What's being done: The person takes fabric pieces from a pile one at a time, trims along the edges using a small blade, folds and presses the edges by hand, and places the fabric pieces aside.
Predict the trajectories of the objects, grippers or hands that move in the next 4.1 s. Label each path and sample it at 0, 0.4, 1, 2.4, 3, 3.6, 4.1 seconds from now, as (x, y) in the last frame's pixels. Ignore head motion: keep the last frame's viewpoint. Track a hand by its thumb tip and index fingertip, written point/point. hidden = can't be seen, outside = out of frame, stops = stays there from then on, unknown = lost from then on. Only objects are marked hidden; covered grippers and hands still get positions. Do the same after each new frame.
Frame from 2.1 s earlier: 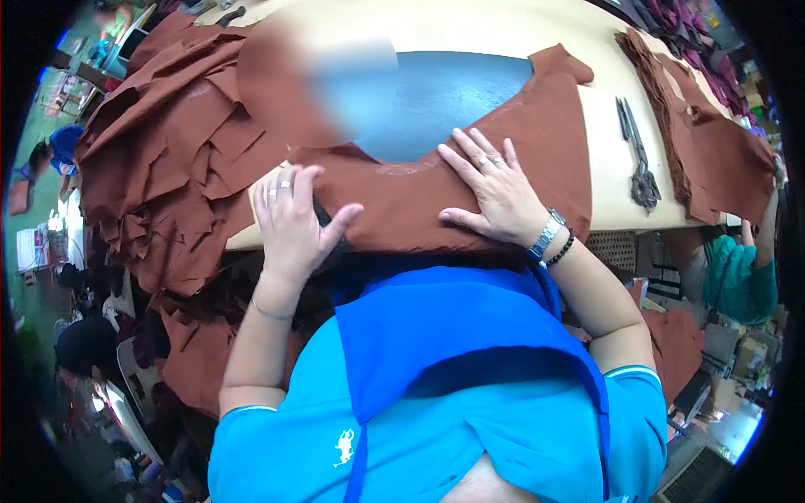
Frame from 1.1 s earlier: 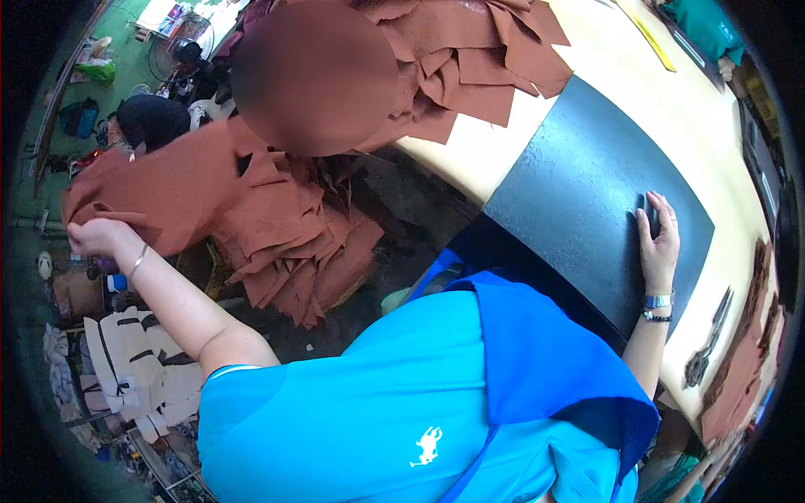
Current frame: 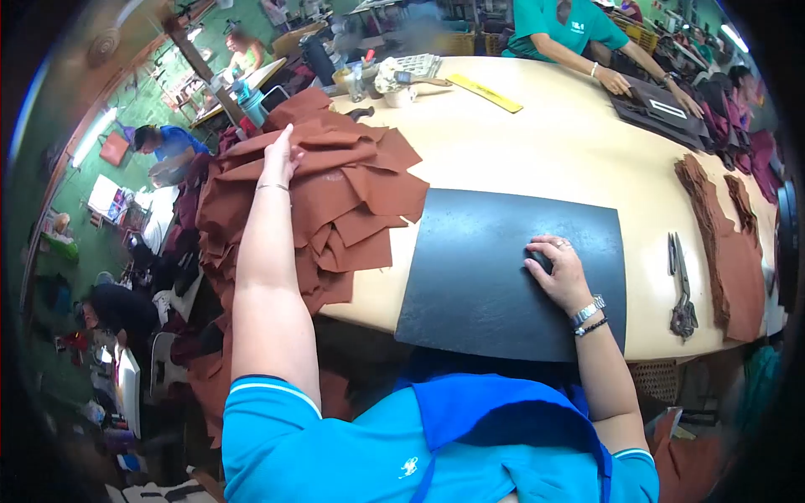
rust-brown fabric piece: (321, 145) (425, 116) (576, 216) (591, 200) (582, 188) (552, 287) (553, 310)
rust-brown fabric piece: hidden (383, 148) (515, 221) (391, 285) (303, 204) (324, 203) (324, 203)
left hand: (290, 122)/(290, 135) (418, 129)/(426, 123) (497, 288)/(505, 260) (241, 192)/(243, 187) (314, 187)/(288, 174) (508, 339)/(527, 315) (513, 248)/(516, 245)
right hand: (530, 263)/(533, 249) (539, 262)/(550, 221) (617, 218)/(610, 210) (644, 216)/(645, 214) (617, 215)/(627, 215) (567, 363)/(557, 351) (584, 402)/(588, 357)

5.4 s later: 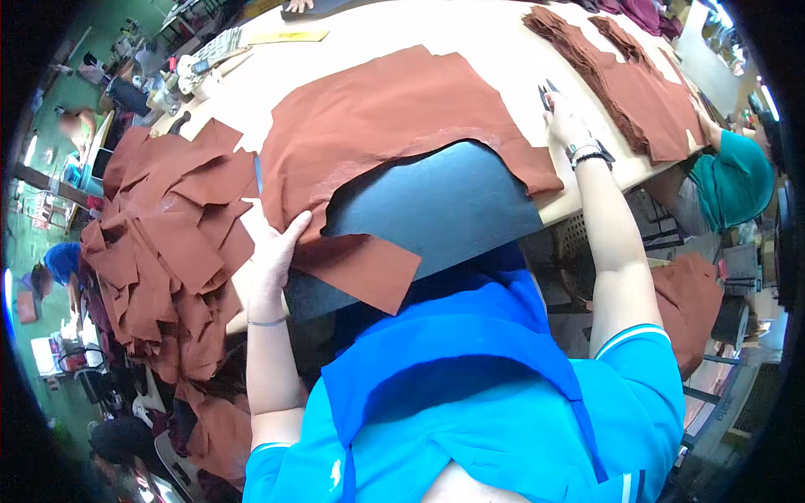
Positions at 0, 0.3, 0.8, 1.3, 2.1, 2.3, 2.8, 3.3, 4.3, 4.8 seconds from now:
rust-brown fabric piece: (384, 113) (378, 117) (368, 131) (359, 126) (359, 134) (358, 127) (356, 134) (341, 137) (323, 152) (324, 146)
small black thread snips: (545, 98) (542, 93) (392, 103) (384, 105) (408, 84) (369, 152) (351, 218) (330, 229) (322, 239) (323, 237)
left hand: (302, 210)/(285, 193) (313, 214)/(301, 195) (309, 233)/(294, 215) (339, 199)/(327, 168) (298, 225)/(254, 212) (285, 239)/(264, 236) (301, 235)/(293, 214) (295, 242)/(290, 220) (292, 241)/(279, 218) (293, 242)/(279, 216)
right hand: (543, 113)/(548, 97) (540, 96)/(543, 88) (390, 115)/(408, 98) (390, 107)/(397, 102) (398, 84)/(390, 80) (376, 138)/(358, 148) (355, 204)/(347, 227) (339, 209)/(328, 238) (338, 213)/(333, 238) (340, 215)/(337, 241)

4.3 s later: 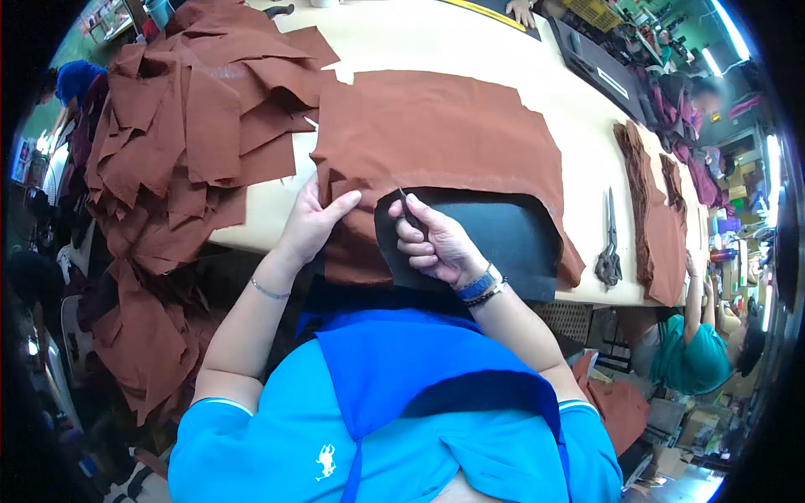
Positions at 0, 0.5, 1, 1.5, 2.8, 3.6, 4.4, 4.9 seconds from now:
rust-brown fabric piece: (434, 132) (438, 127) (445, 132) (491, 135) (497, 127) (496, 125) (469, 127) (406, 183)
small black thread snips: (409, 211) (409, 210) (409, 215) (517, 212) (531, 209) (532, 213) (601, 232) (601, 232)
left hand: (355, 191)/(351, 161) (355, 193)/(352, 160) (358, 191)/(351, 156) (386, 140)/(392, 91) (495, 178)/(491, 178) (494, 177)/(492, 174) (482, 123)/(463, 81) (362, 261)/(341, 198)
right hand: (415, 193)/(394, 213) (415, 196)/(397, 217) (412, 195)/(394, 219) (526, 201)/(502, 204) (540, 201)/(522, 200) (543, 205)/(523, 206) (483, 232)/(513, 196) (532, 243)/(534, 231)

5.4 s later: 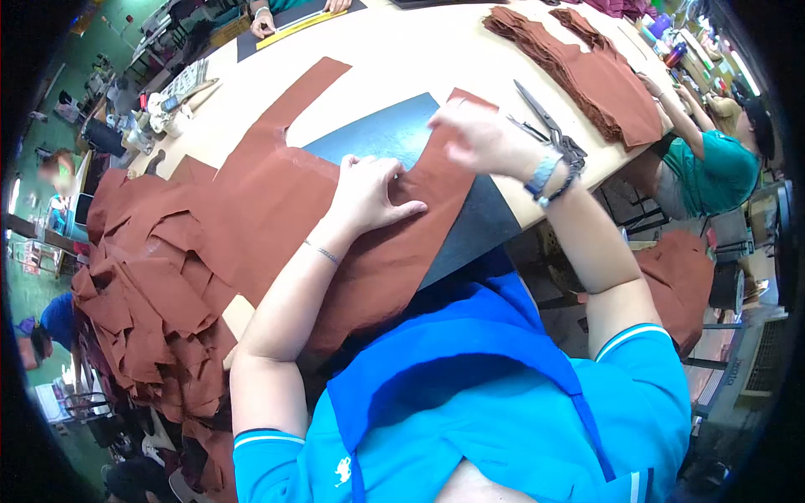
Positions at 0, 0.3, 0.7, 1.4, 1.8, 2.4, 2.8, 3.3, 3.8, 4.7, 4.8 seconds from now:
rust-brown fabric piece: (302, 220) (298, 215) (324, 239) (322, 239) (321, 237) (313, 245) (412, 231) (415, 236) (412, 241) (390, 269) (387, 268)
left hand: (419, 209)/(399, 180) (410, 203)/(392, 176) (354, 187)/(370, 186) (331, 178)/(343, 177) (330, 176)/(343, 171) (293, 198)/(287, 184) (416, 282)/(379, 226) (364, 215)/(365, 203) (361, 221)/(364, 209) (326, 263)/(325, 258) (324, 263)/(322, 258)
right hand: (454, 143)/(434, 123) (415, 177)/(405, 168) (424, 187)/(413, 183) (404, 202)/(389, 186) (387, 195)/(363, 176) (433, 211)/(431, 196) (417, 139)/(410, 123) (411, 175)/(397, 162) (402, 204)/(399, 148) (369, 275)/(353, 231) (364, 281)/(345, 237)

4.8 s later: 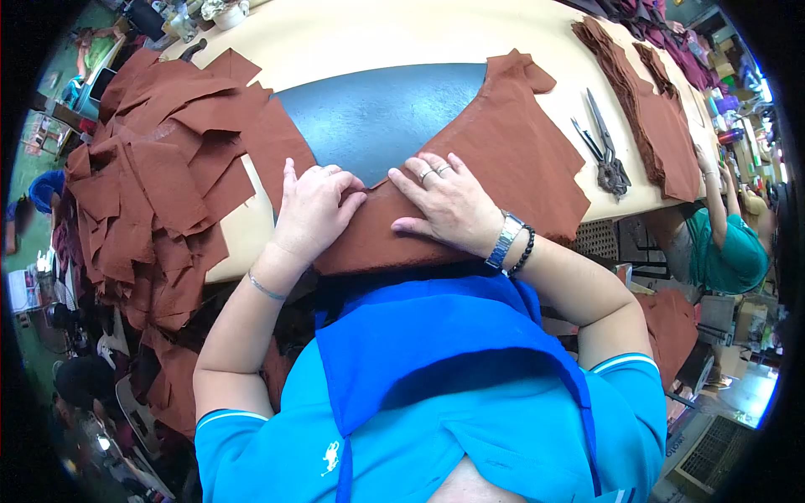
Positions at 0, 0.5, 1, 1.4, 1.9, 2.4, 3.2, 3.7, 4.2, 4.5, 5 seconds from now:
rust-brown fabric piece: (421, 220) (412, 226) (405, 225) (396, 224) (389, 217) (245, 297) (187, 405) stops
rust-brown fabric piece: (151, 176) (151, 176) (151, 176) (151, 176) (151, 176) (151, 176) (151, 176) (151, 176) (151, 174) (256, 126) (357, 93)
left hand: (356, 194)/(355, 189) (341, 196)/(343, 194) (322, 197)/(336, 195) (311, 195)/(323, 189) (310, 246)/(265, 214) (139, 302)/(146, 280) (158, 352)/(158, 356) (108, 307)/(96, 309) (173, 150)/(154, 141) (354, 137)/(359, 88) (380, 246)/(406, 216)
right hand: (395, 226)/(389, 174) (385, 238)/(379, 187) (379, 239)/(369, 189) (366, 242)/(350, 190) (408, 234)/(398, 174) (395, 169)/(385, 127) (409, 164)/(403, 132) (407, 165)/(405, 138) (410, 163)/(407, 137) (435, 133)/(430, 114) (631, 454)/(534, 478)

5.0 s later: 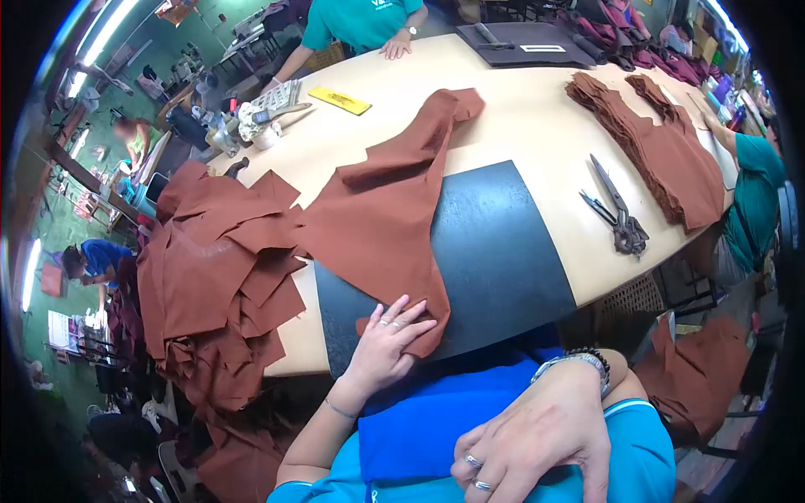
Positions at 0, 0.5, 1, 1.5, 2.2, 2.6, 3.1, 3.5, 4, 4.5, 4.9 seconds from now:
rust-brown fabric piece: (384, 214) (386, 206) (392, 206) (367, 242) (431, 200) (388, 190) (369, 210) (362, 201) (364, 196) (380, 207) (383, 202)
small black thread snips: (597, 207) (597, 207) (597, 207) (597, 207) (591, 208) (587, 209) (524, 164) (549, 146) (568, 151) (503, 206) (418, 273)
left hand: (413, 349)/(433, 322) (418, 348)/(432, 320) (406, 341)/(413, 323) (438, 382)/(425, 360) (311, 213)/(343, 203) (363, 224)/(351, 203) (383, 332)/(374, 294) (348, 315)/(312, 300) (360, 272)/(360, 263) (359, 291)/(359, 275) (357, 292)/(355, 276)
right hand: outside outside (642, 465)/(558, 500) (289, 334)/(233, 308) (566, 182)/(581, 162) (592, 211)/(593, 199) (511, 177)/(521, 152) (541, 154)/(548, 141) (559, 155)/(563, 144) (554, 179)/(543, 188) (409, 258)/(402, 281)

